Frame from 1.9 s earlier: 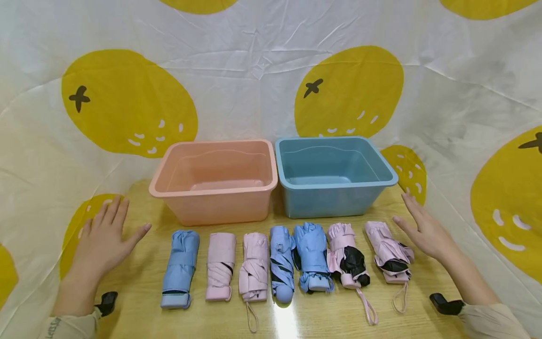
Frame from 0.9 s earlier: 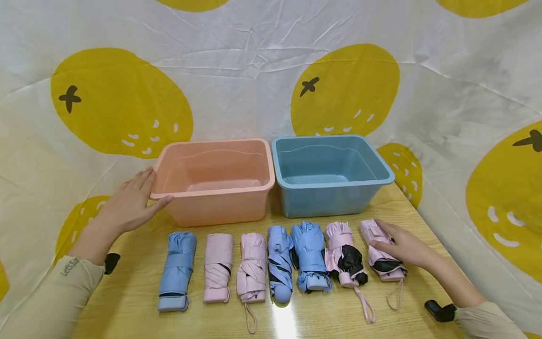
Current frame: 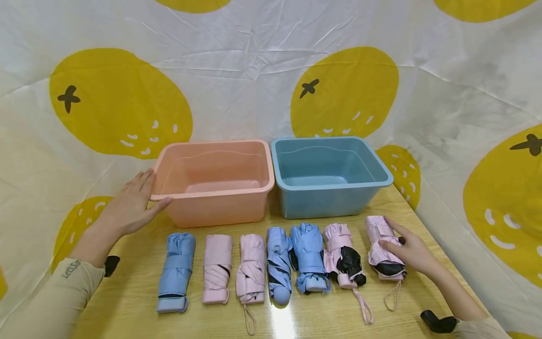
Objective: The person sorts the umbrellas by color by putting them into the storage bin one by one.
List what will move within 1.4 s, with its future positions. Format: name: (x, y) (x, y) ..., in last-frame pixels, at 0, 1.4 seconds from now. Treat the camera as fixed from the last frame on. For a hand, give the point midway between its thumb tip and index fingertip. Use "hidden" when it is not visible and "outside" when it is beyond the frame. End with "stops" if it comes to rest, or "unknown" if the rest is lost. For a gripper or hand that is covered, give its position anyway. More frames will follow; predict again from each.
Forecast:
pink folded umbrella with black lining: (384, 247) (337, 155)
right hand: (384, 231) (344, 136)

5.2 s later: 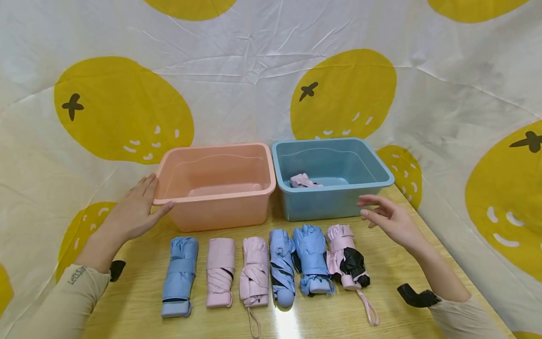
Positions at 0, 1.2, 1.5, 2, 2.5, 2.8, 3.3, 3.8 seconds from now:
loosely folded pink and black umbrella: (345, 257) (344, 256) (346, 254) (348, 241) (352, 202) (354, 168) (343, 140) (325, 166)
right hand: (362, 207) (335, 236) (340, 236) (349, 223) (359, 184) (367, 148) (352, 120) (326, 150)

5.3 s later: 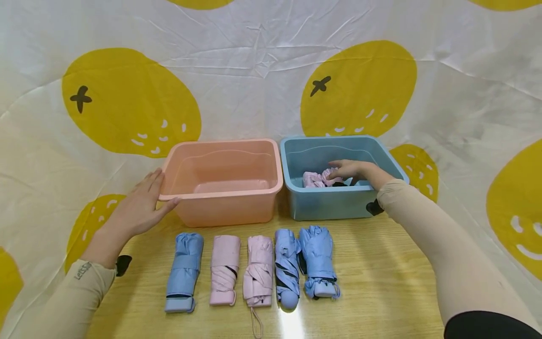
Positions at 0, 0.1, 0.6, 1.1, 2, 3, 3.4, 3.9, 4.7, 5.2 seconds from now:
bulky blue folded umbrella: (318, 261) (318, 261) (318, 261) (318, 261) (318, 261) (320, 261) (321, 260) (315, 230) (262, 152) (222, 161)
right hand: (328, 171) (329, 170) (333, 159) (345, 160) (323, 234) (315, 242) (318, 240) (318, 212) (266, 135) (220, 145)

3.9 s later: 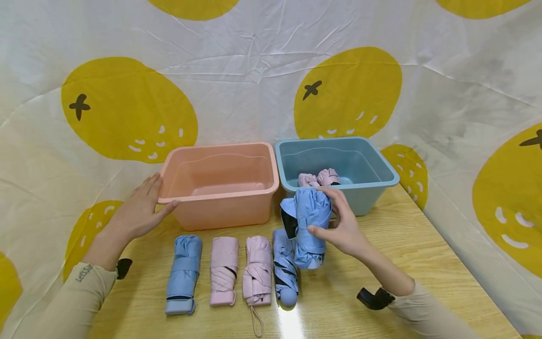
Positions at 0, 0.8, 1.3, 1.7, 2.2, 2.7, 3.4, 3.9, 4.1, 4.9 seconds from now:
bulky blue folded umbrella: (310, 226) (258, 153) (219, 163) (205, 171) (205, 180) (207, 184) (218, 186) stops
right hand: (312, 209) (261, 138) (216, 148) (201, 161) (203, 177) (201, 183) (203, 175) (205, 163) (216, 161) (282, 199)

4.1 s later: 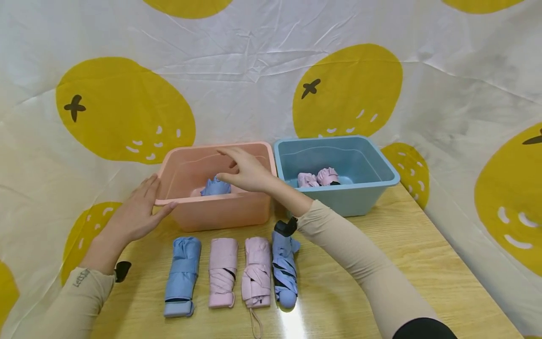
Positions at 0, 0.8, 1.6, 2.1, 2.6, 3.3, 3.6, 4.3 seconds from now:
slim blue umbrella with black stripes: (285, 268) (285, 268) (283, 268) (283, 268) (286, 266) (285, 240) (280, 215) (240, 154)
right hand: (213, 162) (279, 201) (275, 249) (274, 249) (278, 249) (283, 227) (281, 202) (238, 137)

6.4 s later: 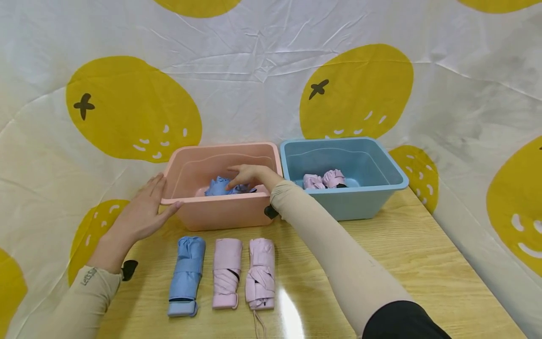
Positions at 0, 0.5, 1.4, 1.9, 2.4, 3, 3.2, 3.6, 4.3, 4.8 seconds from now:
pink folded umbrella with wrist loop: (261, 273) (261, 273) (261, 273) (261, 273) (261, 273) (260, 276) (260, 278) (263, 268) (295, 219) (331, 174)
right hand: (224, 178) (227, 170) (261, 191) (263, 231) (251, 256) (250, 258) (250, 260) (253, 253) (292, 205) (336, 157)

